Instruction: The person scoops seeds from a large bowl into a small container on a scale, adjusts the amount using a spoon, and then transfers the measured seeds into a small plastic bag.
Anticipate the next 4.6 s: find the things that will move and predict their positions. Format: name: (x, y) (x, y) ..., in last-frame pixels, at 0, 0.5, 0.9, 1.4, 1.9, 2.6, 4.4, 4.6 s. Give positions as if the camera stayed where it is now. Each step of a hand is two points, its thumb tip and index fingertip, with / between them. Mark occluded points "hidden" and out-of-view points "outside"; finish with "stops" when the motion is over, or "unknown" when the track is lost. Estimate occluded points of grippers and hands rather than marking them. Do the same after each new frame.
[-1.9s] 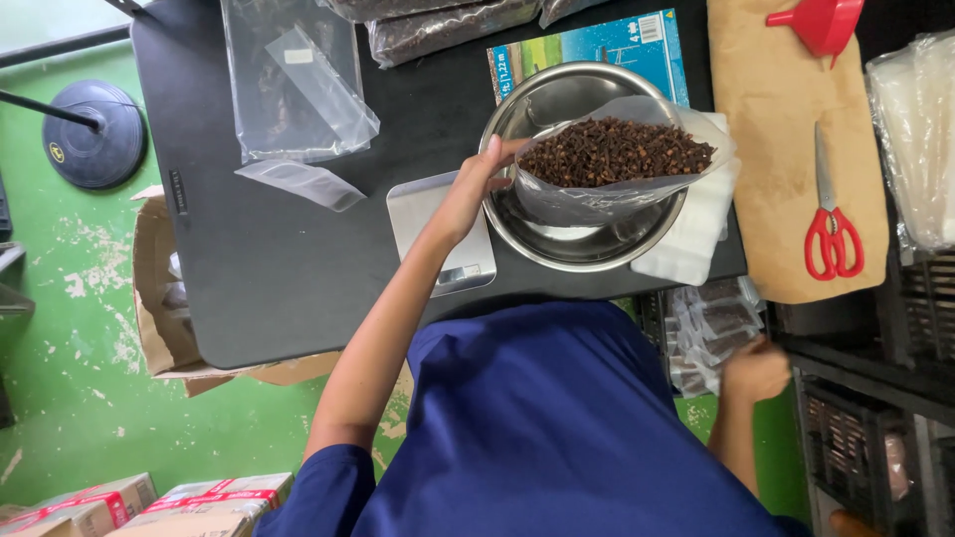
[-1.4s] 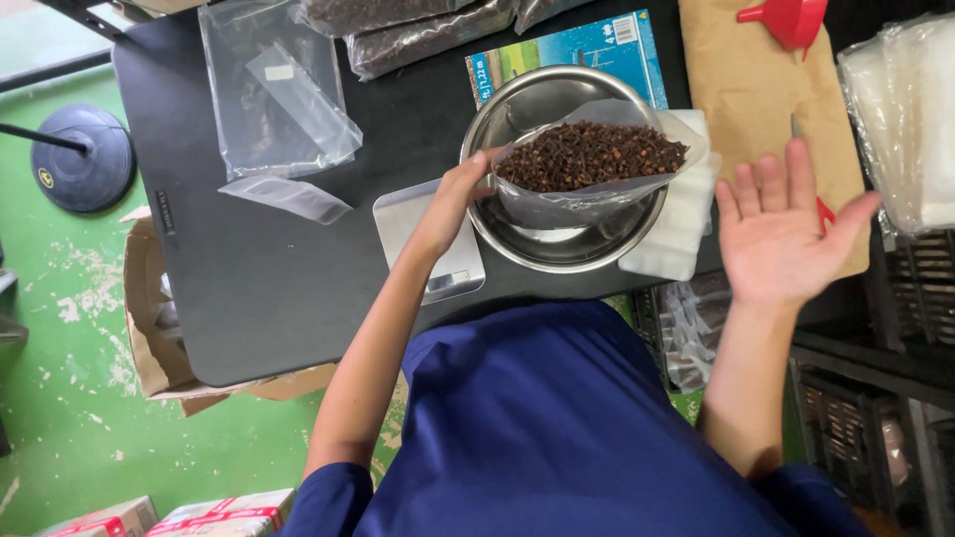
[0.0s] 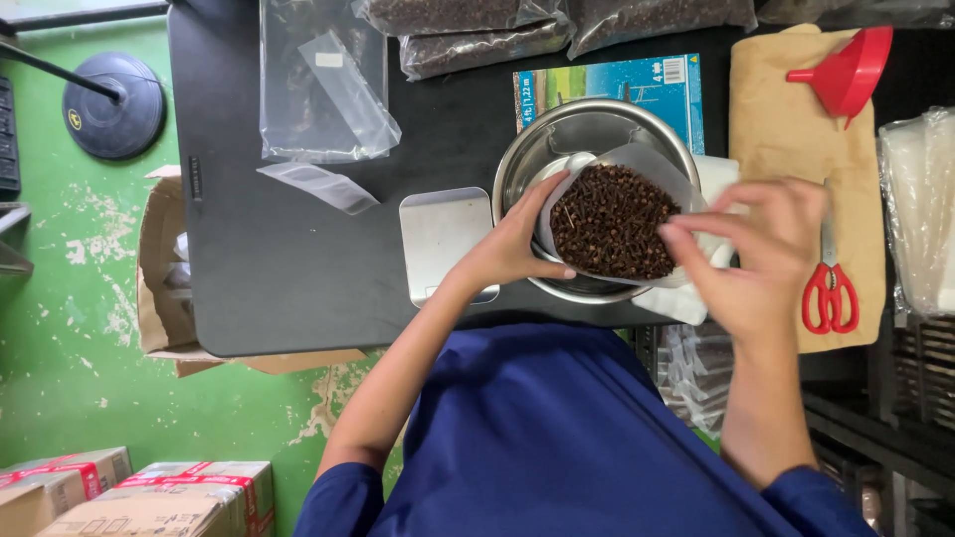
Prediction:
large open plastic bag of cloves: (616, 218) (571, 208) (568, 209) (606, 216) (617, 221) (614, 221) (620, 213) (620, 208)
large metal spoon: hidden hidden hidden hidden hidden hidden (930, 146) (889, 163)
thin pale twig: (573, 219) (573, 219) (571, 220) (641, 209) (702, 71) hidden hidden hidden
left hand: (575, 276)/(567, 171) (571, 274)/(559, 171) (569, 275)/(559, 171) (569, 273)/(559, 172) (571, 278)/(556, 175) (566, 277)/(551, 180) (581, 269)/(554, 157) (581, 267)/(551, 155)
right hand: (658, 224)/(673, 224) (567, 229)/(584, 240) (566, 226)/(573, 236) (649, 225)/(654, 232) (723, 88)/(730, 91) (485, 63)/(485, 62) outside/(934, 231) unknown

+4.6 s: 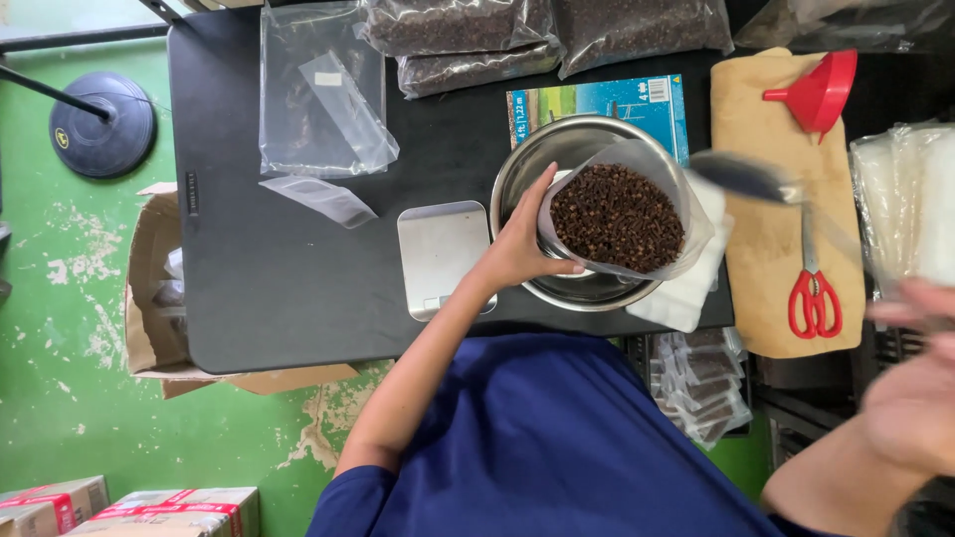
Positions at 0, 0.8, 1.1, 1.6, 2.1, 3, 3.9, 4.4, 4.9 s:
small clear plastic pouch: (321, 200) (321, 200) (321, 200) (321, 200) (321, 200) (355, 187) (565, 196) (621, 205) (565, 196)
large metal spoon: (869, 166) (728, 227) (733, 225) (719, 223) (709, 221) (731, 217) (779, 183) (776, 164) hidden
left hand: (583, 270)/(553, 164) (615, 275)/(535, 178) (618, 272)/(535, 176) (610, 260)/(558, 179) (526, 258)/(479, 209) (396, 188)/(309, 158) (579, 254)/(583, 136) (635, 271)/(640, 136) (595, 252)/(569, 137)

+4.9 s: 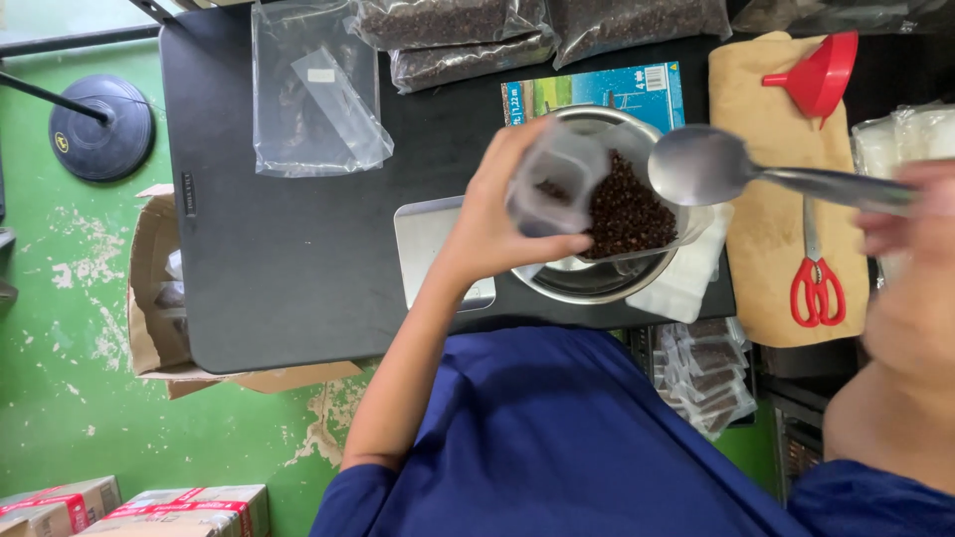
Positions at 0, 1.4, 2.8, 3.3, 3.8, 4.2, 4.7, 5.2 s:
small clear plastic pouch: (555, 185) (524, 219) (553, 227) (547, 251) (554, 254) (554, 260) (553, 259) (546, 234)
large metal spoon: hidden (723, 196) (770, 209) (688, 206) (681, 194) (658, 204) (732, 192) (752, 202)
left hand: (587, 242)/(558, 124) (554, 250)/(520, 166) (596, 254)/(534, 162) (577, 281)/(537, 200) (584, 289)/(545, 209) (588, 303)/(550, 218) (585, 297)/(548, 213) (574, 267)/(532, 187)

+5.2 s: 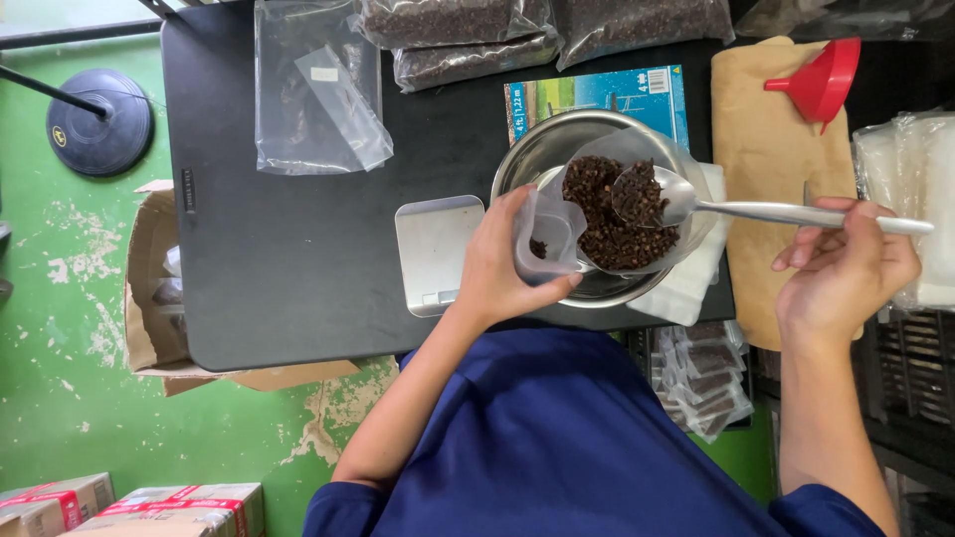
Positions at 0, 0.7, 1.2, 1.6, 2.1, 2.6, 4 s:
small clear plastic pouch: (548, 239) (535, 232) (581, 214) (561, 209) (428, 244) stops
large metal spoon: (754, 210) (756, 211) (756, 223) (784, 235) (735, 235) (730, 222) (726, 229)
left hand: (575, 272)/(534, 192) (563, 257)/(510, 177) (606, 252)/(549, 153) (587, 242)/(515, 146) (459, 259)/(396, 209) (422, 277)/(297, 228) (592, 308)/(557, 223)
right hand: (859, 206)/(821, 210) (861, 208)/(824, 211) (884, 258)/(843, 246) (878, 356)/(862, 322) (816, 275)/(795, 255) (810, 252)/(789, 231) (804, 237)/(775, 231)

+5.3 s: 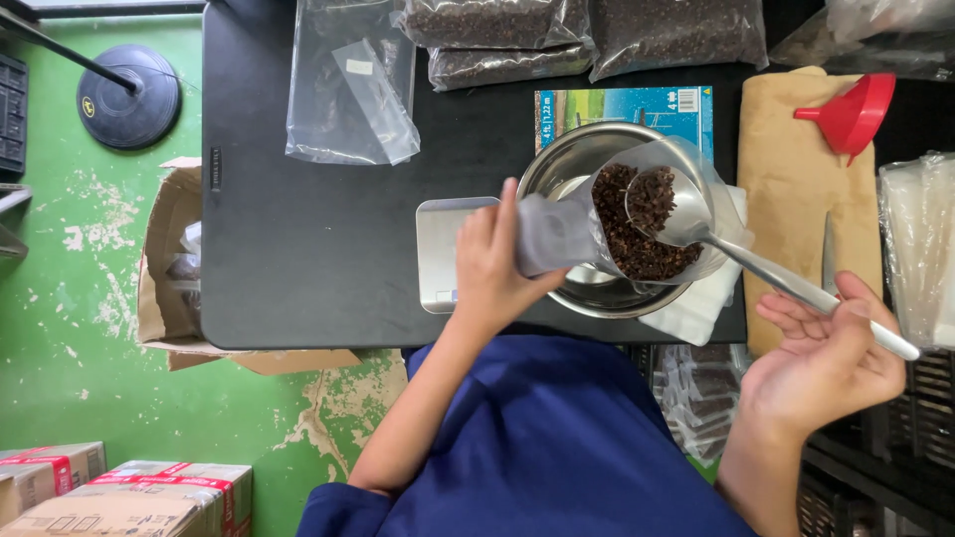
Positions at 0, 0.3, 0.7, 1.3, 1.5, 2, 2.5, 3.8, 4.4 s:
small clear plastic pouch: (549, 234) (591, 223) (573, 225) (457, 247) (454, 240) stops
large metal spoon: (751, 261) (748, 277) (793, 273) (772, 258) (767, 245) (760, 236) (749, 231) (712, 252) (738, 254)
left hand: (564, 262)/(507, 187) (611, 260)/(560, 173) (593, 260)/(539, 166) (487, 259)/(426, 210) (487, 274)/(374, 216) (348, 272)/(239, 274) (390, 268)/(301, 245) (606, 312)/(580, 234) (500, 290)/(425, 250)
right hand: (852, 306)/(831, 283) (847, 334)/(833, 313) (869, 404)/(861, 374) (868, 314)/(851, 290) (870, 304)/(852, 279) (860, 292)/(850, 265) (809, 266)/(796, 251) (782, 273)/(758, 265) (830, 298)/(805, 281)

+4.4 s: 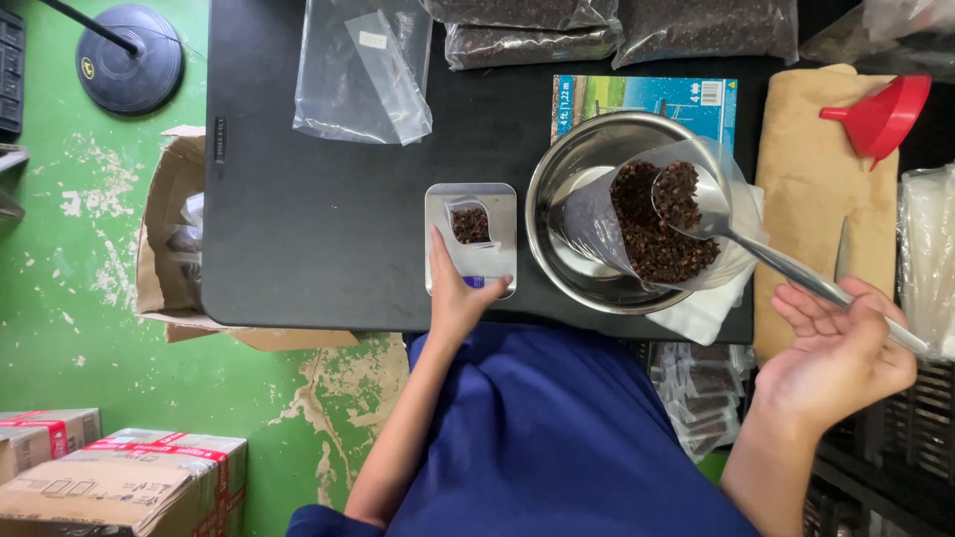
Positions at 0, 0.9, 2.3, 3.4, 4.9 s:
small clear plastic pouch: (470, 224) (632, 200) (471, 226) (471, 226) (482, 226)
large metal spoon: (766, 255) (798, 274) (774, 247) (725, 234) (751, 239)
left hand: (511, 278)/(435, 232) (654, 245)/(610, 148) (454, 274)/(345, 232) (630, 292)/(606, 211) (511, 247)/(451, 186)
right hand: (860, 307)/(834, 288) (905, 340)/(873, 325) (839, 297)/(829, 280) (741, 257)/(735, 242) (824, 270)/(799, 259)

